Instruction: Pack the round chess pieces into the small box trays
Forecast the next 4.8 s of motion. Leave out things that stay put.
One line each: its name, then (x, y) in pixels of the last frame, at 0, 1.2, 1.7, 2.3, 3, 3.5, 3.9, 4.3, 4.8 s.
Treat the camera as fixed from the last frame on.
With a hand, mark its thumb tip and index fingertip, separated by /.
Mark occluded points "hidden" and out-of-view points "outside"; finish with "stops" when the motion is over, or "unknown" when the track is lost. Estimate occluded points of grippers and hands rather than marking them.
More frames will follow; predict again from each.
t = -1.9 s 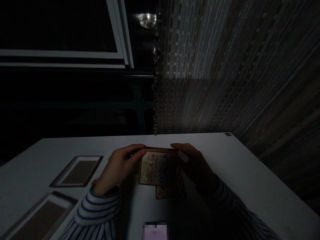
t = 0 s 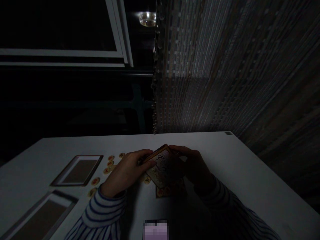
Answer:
printed Chinese chess box lid: (164, 166) (162, 159) (162, 156) (158, 146) (163, 140) (164, 139) (165, 141) (165, 142) (165, 145)
left hand: (155, 160)/(157, 154) (151, 158)/(152, 155) (151, 155)/(152, 153) (148, 147)/(148, 146) (152, 154)/(148, 139) (151, 159)/(153, 141) (150, 157)/(155, 144) stops
right hand: (172, 158)/(167, 148) (176, 151)/(172, 145) (177, 148)/(176, 139) (174, 151)/(171, 142) (177, 146)/(175, 140) (178, 144)/(177, 139) (179, 144)/(176, 140) (178, 143)/(176, 141) (180, 143)/(176, 144)

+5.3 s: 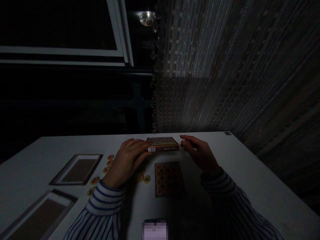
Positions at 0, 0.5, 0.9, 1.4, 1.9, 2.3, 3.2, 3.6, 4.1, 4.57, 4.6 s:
printed Chinese chess box lid: (162, 144) (163, 144) (163, 145) (164, 147) (166, 147) (165, 147) (167, 150) (167, 151) stops
right hand: (183, 143)/(180, 137) (180, 151)/(176, 141) (181, 150)/(176, 143) (182, 152)/(177, 142) (182, 150)/(178, 142) (183, 148)/(179, 141) (182, 148)/(178, 142) (182, 149)/(178, 144) (182, 150)/(178, 145) stops

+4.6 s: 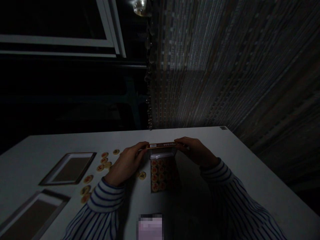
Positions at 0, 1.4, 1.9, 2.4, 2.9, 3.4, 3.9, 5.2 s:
printed Chinese chess box lid: (162, 149) (164, 150) (164, 151) (164, 151) (164, 153) (164, 156) (163, 159) (163, 163)
left hand: (146, 150)/(151, 144) (148, 151)/(152, 147) (149, 152)/(152, 147) (150, 153)/(152, 148) (150, 157)/(152, 150) (150, 160)/(153, 153) (149, 165)/(151, 156) (147, 214)/(142, 197)
right hand: (177, 147)/(173, 142) (179, 148)/(174, 145) (179, 148)/(175, 145) (178, 150)/(174, 147) (180, 153)/(175, 149) (180, 155)/(175, 151) (180, 160)/(176, 154) (183, 166)/(177, 161)

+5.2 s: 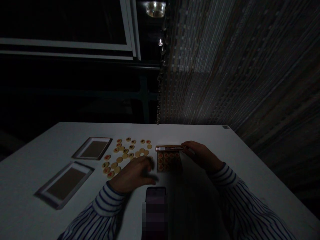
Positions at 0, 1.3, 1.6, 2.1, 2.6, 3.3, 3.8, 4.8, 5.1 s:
left hand: (154, 182)/(151, 171) (153, 157)/(151, 156) (157, 156)/(159, 145) (158, 153)/(160, 147) (159, 154)/(162, 149) (158, 158)/(161, 151) (158, 159)/(162, 153) (158, 163)/(164, 157) (158, 164)/(164, 157)
right hand: (185, 151)/(181, 147) (185, 151)/(180, 148) (184, 151)/(180, 148) (185, 151)/(181, 148) (185, 154)/(181, 150) (186, 157)/(182, 153) (186, 158)/(182, 155) (186, 163)/(181, 156) (187, 164)/(181, 156)

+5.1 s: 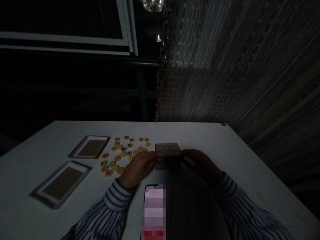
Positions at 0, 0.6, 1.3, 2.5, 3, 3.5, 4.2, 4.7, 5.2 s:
left hand: (156, 162)/(162, 155) (155, 165)/(161, 159) (155, 167)/(161, 161) (155, 169)/(160, 163) (156, 169)/(159, 164) (157, 170)/(160, 162) (158, 170)/(161, 164) (158, 171)/(160, 165) (163, 168)/(167, 160)
right hand: (186, 161)/(180, 154) (186, 164)/(181, 158) (185, 166)/(179, 159) (184, 170)/(179, 163) (185, 170)/(178, 163) (184, 170)/(178, 164) (184, 171)/(177, 165) (183, 172)/(177, 166) (179, 169)/(175, 161)

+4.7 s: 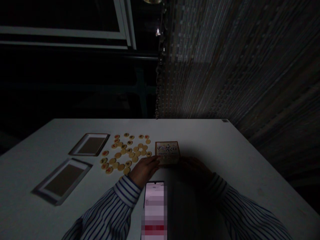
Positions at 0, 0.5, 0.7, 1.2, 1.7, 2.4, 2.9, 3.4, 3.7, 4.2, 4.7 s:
left hand: (158, 167)/(161, 162) (163, 165)/(167, 157) (163, 165)/(167, 158) (162, 158)/(164, 150) (159, 152)/(161, 145) (158, 152)/(160, 145) (159, 152)/(160, 145) (161, 164)/(165, 156) (159, 166)/(164, 162) (160, 162)/(162, 157) (160, 161)/(163, 155)
right hand: (183, 168)/(177, 162) (180, 166)/(175, 158) (180, 166)/(175, 158) (175, 162)/(171, 153) (167, 155)/(163, 148) (174, 153)/(169, 144) (178, 161)/(173, 152) (179, 165)/(173, 157) (169, 164)/(167, 160) (176, 159)/(173, 156) (179, 154)/(178, 155)

